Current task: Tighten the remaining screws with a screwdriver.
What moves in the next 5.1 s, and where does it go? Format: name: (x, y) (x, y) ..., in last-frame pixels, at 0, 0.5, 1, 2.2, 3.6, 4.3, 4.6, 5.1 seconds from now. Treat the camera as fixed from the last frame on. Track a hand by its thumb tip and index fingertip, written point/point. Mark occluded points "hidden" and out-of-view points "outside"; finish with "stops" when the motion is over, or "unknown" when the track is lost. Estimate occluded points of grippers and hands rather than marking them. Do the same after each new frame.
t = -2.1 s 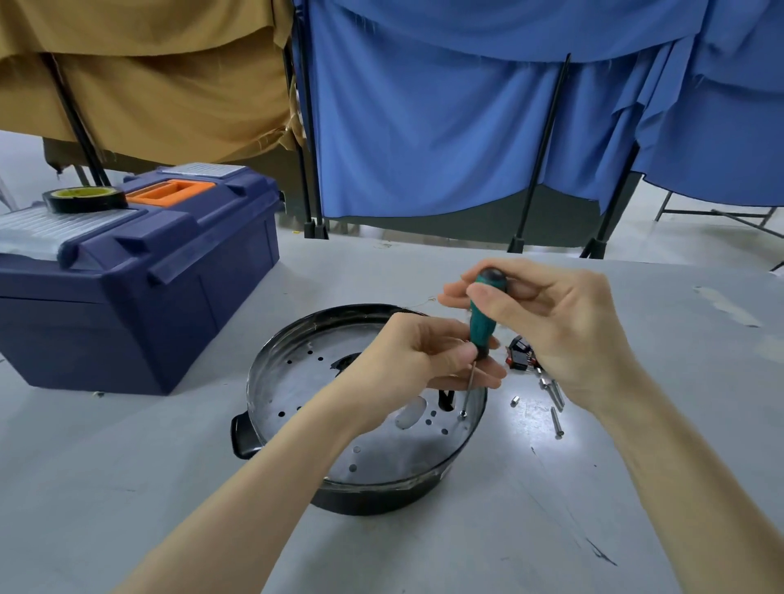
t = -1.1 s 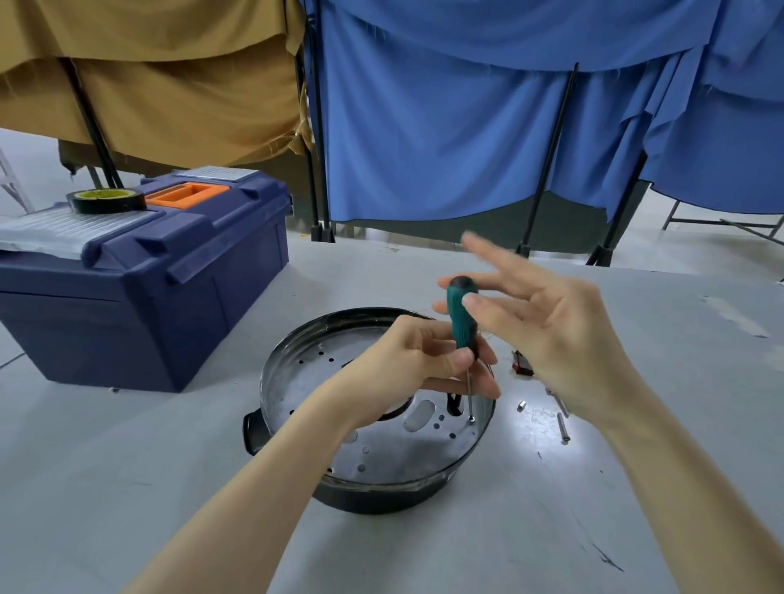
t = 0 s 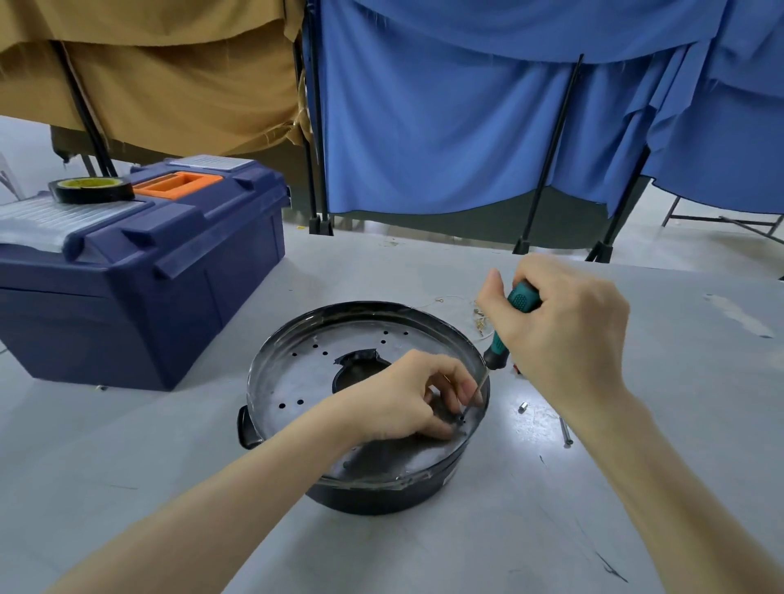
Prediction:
green-handled screwdriver: (500, 349) (480, 340) (473, 344) (481, 337) (471, 345) (497, 342) (504, 346) (476, 352)
left hand: (451, 438)/(473, 405) (469, 402)/(460, 407) (478, 399)/(459, 404) (482, 379)/(479, 393) (491, 357)/(499, 377) (505, 358)/(512, 364) (512, 365)/(522, 366) (498, 369)/(514, 376)
right hand: (497, 270)/(532, 314) (456, 290)/(466, 291) (436, 297)/(432, 271) (477, 282)/(473, 280) (440, 271)/(486, 308) (466, 271)/(533, 315) (482, 292)/(518, 315) (447, 307)/(479, 318)

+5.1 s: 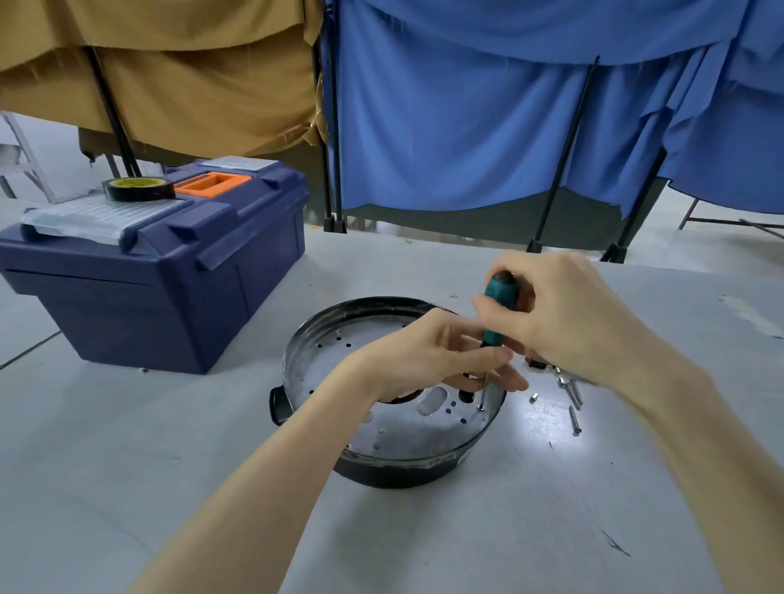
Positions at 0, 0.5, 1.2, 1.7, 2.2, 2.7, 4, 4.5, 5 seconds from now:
green-handled screwdriver: (492, 337) (495, 337) (507, 329) (506, 332) (504, 330) (513, 331) (519, 332) (495, 338) (601, 350)
left hand: (513, 353)/(527, 360) (504, 353)/(524, 349) (511, 348)/(514, 347) (507, 352)/(513, 351) (496, 349)/(503, 342) (513, 348)/(523, 354) (516, 350)/(532, 353) (509, 360)/(516, 350) (457, 391)/(414, 362)
right hand: (467, 295)/(496, 306) (468, 294)/(495, 306) (489, 257)/(545, 289) (469, 284)/(537, 312) (476, 275)/(524, 308) (507, 267)/(548, 311) (494, 257)/(548, 304) (484, 274)/(520, 311) (564, 293)/(561, 309)

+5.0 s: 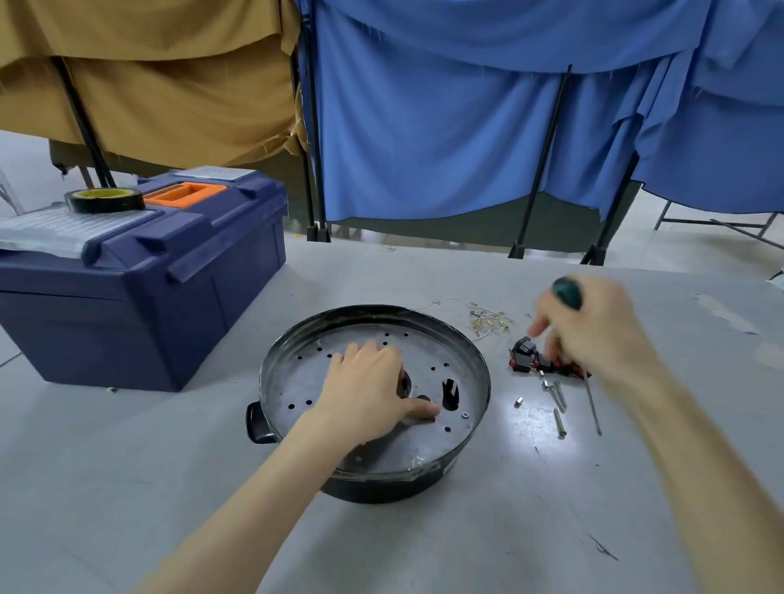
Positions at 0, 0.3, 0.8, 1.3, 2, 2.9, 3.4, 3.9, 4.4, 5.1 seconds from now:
green-handled screwdriver: (581, 355) (527, 405) (595, 364) (568, 395) (531, 374) (532, 408) (544, 397) (537, 398) (538, 399) (533, 406)
round black housing with perforated metal plate: (374, 399) (373, 401) (380, 418) (382, 417) (356, 423) (356, 438) (365, 444) (357, 444) stops
silver screw: (464, 416) (464, 416) (462, 465) (420, 492) (367, 510) (348, 529) (342, 538) stops
silver screw: (560, 424) (560, 424) (560, 424) (519, 387) (459, 331) (415, 394) (375, 351) (462, 420) hidden hidden
left hand: (440, 402)/(396, 373) (435, 409)/(401, 361) (420, 439)/(439, 371) (404, 452)/(452, 407) (475, 364)/(462, 345) (405, 386)/(403, 390) (374, 342)/(369, 348) (449, 411)/(457, 412) (460, 411)/(475, 396) (460, 422)/(459, 425)
right hand: (542, 299)/(540, 314) (480, 376)/(496, 362) (543, 356)/(557, 370) (555, 426)/(572, 406) (459, 334)/(470, 339) (474, 391)/(502, 392) (469, 365)/(474, 382) (466, 368)/(484, 382) (465, 372)/(481, 392) (465, 368)/(493, 379)

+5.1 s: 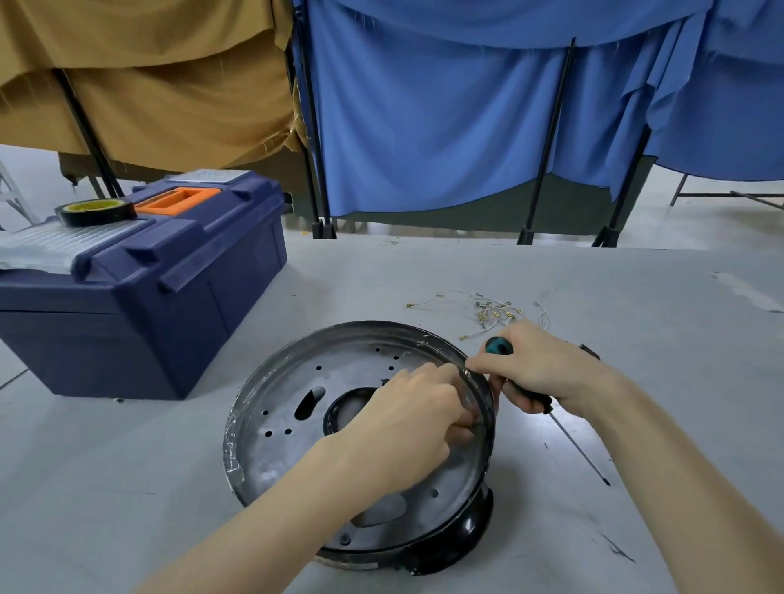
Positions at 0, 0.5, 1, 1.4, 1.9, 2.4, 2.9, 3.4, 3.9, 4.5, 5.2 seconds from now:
green-handled screwdriver: (540, 400) (538, 413) (564, 369) (540, 381) (507, 367) (456, 328) (455, 331) (454, 332) (471, 361) (492, 448) (519, 470)
round black housing with perforated metal plate: (360, 443) (364, 426) (357, 422) (331, 388) (334, 323) (340, 326) (345, 327) (348, 329) (351, 323) (347, 355) (358, 378)
small silver nut: (527, 396) (527, 396) (527, 396) (499, 367) (453, 318) (419, 265) (426, 261) hidden hidden hidden hidden
left hand: (464, 419)/(465, 422) (485, 468)/(478, 432) (449, 468)/(470, 445) (435, 427)/(415, 386) (363, 264)/(361, 259) (356, 269)/(357, 261) (369, 267)/(368, 262) (375, 273)/(373, 265) (403, 282)/(395, 272) (433, 400)/(409, 375) (413, 445)/(421, 405)
right hand: (469, 363)/(498, 374) (466, 377)/(491, 395) (545, 399)/(539, 386) (523, 391)/(535, 386) (454, 325)/(456, 330) (422, 264)/(426, 269) (424, 268)/(430, 268) (425, 262)/(426, 272) (438, 298)/(437, 294) (450, 405)/(443, 397) (468, 417)/(458, 414)

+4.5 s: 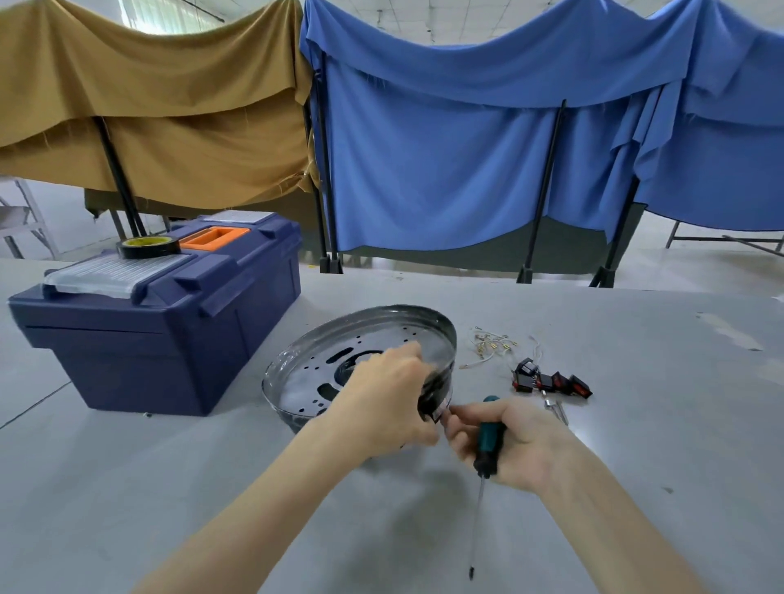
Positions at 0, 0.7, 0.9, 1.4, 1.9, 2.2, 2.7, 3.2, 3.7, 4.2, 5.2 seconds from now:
green-handled screwdriver: (486, 463) (511, 484) (532, 423) (495, 366) (483, 365) (477, 363) (455, 357) (449, 351) (445, 363) stops
round black housing with perforated metal plate: (360, 376) (367, 401) (369, 404) (368, 398) (365, 390) stops
left hand: (434, 420)/(413, 395) (416, 462)/(423, 425) (428, 474)/(429, 433) (422, 442)/(446, 425) (427, 455)/(451, 418) (426, 455)/(448, 420) (473, 389)/(460, 379) (456, 363)/(461, 353) (448, 379)/(458, 372) (457, 378)/(459, 367) (451, 375)/(465, 364)
right hand: (449, 424)/(443, 416) (465, 435)/(456, 432) (513, 360)/(512, 367) (515, 287)/(515, 318) (494, 288)/(498, 317) (491, 275)/(492, 315) (462, 266)/(436, 320) (442, 311)/(439, 296) (433, 337)/(435, 316) (418, 332)/(431, 320) (431, 323)/(439, 320)

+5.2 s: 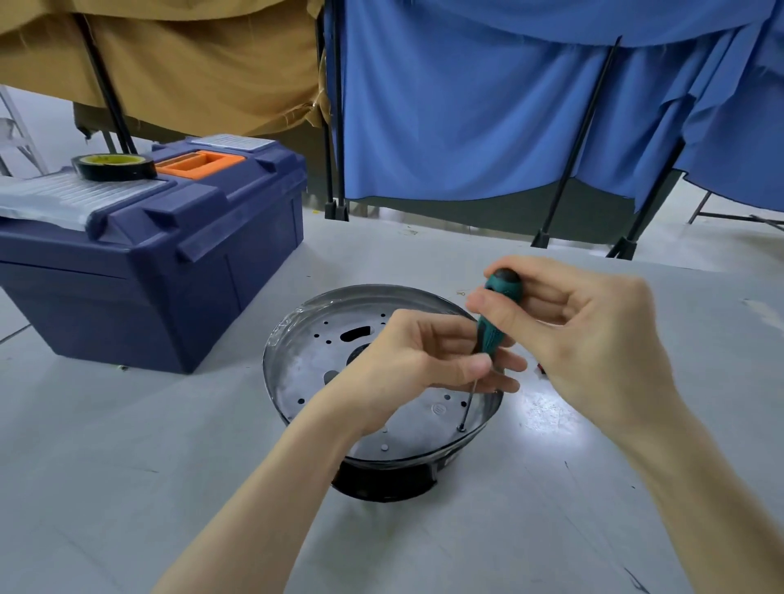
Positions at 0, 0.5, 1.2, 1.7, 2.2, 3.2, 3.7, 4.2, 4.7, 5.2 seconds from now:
green-handled screwdriver: (486, 344) (479, 343) (485, 342) (488, 346) (467, 341) (474, 349) (497, 351) (490, 341) (494, 345) (478, 350)
left hand: (488, 360)/(504, 347) (483, 357)/(498, 352) (497, 366)/(498, 357) (488, 365)/(500, 363) (468, 352)/(486, 365) (458, 432)/(483, 386) (453, 437)/(479, 404) (447, 408)/(465, 418) (452, 410)/(473, 422) (462, 420)/(465, 418)
right hand: (475, 295)/(484, 291) (469, 296)/(467, 291) (464, 280)/(500, 307) (466, 288)/(503, 302) (450, 295)/(458, 295) (466, 317)/(449, 287) (475, 272)/(516, 307) (464, 289)/(462, 255) (493, 271)/(538, 302) (450, 309)/(489, 323)

